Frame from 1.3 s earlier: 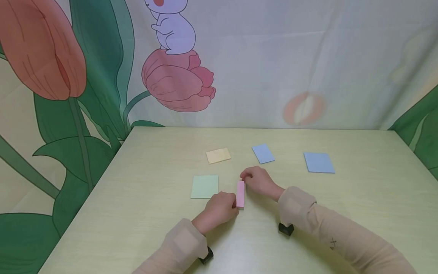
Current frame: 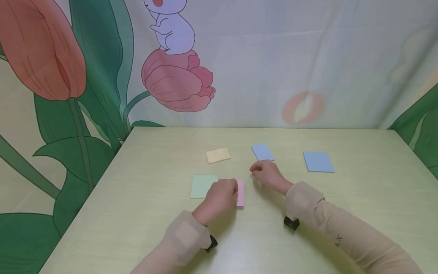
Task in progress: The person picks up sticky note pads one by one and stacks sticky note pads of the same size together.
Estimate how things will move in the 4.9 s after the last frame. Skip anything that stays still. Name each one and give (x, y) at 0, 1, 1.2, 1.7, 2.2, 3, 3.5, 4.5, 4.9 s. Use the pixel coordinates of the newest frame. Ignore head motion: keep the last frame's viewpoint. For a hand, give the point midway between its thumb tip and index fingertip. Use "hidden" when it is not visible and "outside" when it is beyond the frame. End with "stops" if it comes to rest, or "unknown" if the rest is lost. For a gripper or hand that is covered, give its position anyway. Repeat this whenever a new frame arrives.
small rectangular blue sticky note pad: (263, 153) (263, 153) (263, 153) (263, 153) (263, 154) (263, 154) (265, 158) (269, 167) (269, 170)
left hand: (229, 187) (245, 165) (245, 161) (247, 157) (250, 157) (250, 156) (251, 160) (252, 168) (251, 171)
right hand: (243, 168) (254, 159) (256, 156) (259, 151) (262, 148) (262, 150) (264, 153) (265, 161) (265, 164)

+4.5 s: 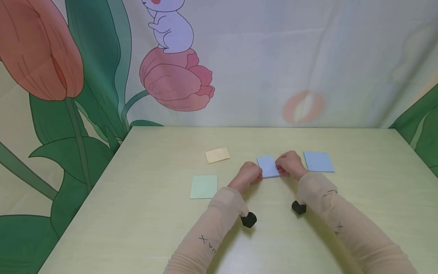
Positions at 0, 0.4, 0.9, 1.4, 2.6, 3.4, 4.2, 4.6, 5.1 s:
small rectangular blue sticky note pad: (269, 167) (269, 170) (268, 169) (269, 170) (270, 182) (272, 190) (272, 195) (272, 196) (275, 198)
left hand: (252, 168) (251, 171) (248, 162) (249, 168) (251, 178) (252, 186) stops
right hand: (265, 161) (265, 164) (266, 158) (265, 161) (265, 170) (267, 177) (267, 181) (267, 182) (272, 180)

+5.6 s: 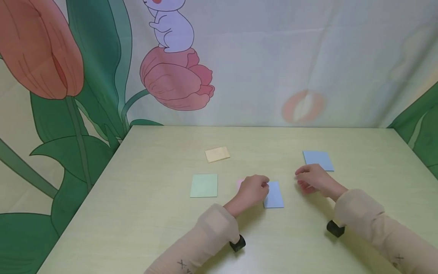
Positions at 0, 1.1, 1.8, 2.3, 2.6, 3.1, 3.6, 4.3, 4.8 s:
left hand: (257, 178) (275, 173) (276, 170) (280, 170) (279, 171) (280, 171) (280, 171) (281, 171) (281, 168)
right hand: (282, 172) (294, 165) (304, 155) (307, 151) (306, 149) (303, 150) stops

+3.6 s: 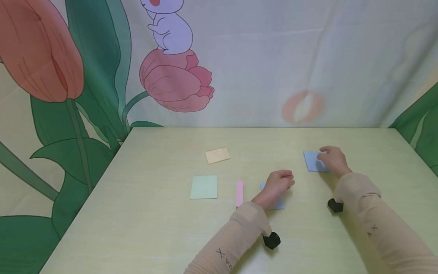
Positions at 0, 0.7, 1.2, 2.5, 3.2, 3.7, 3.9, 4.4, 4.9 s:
large square blue sticky note pad: (318, 161) (316, 163) hidden (309, 170) (307, 175) (308, 177) (308, 178) (307, 179) (306, 182)

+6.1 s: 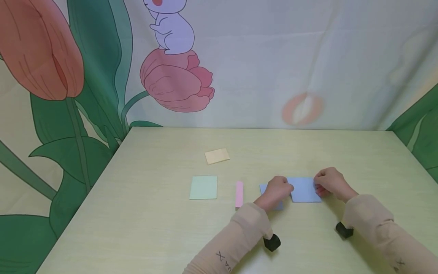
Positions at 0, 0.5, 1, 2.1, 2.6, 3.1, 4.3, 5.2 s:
left hand: (273, 182) (274, 182) (272, 181) (259, 194) (256, 202) (253, 199) (251, 196) (249, 195)
right hand: (298, 177) (299, 178) (300, 175) (293, 182) (293, 184) stops

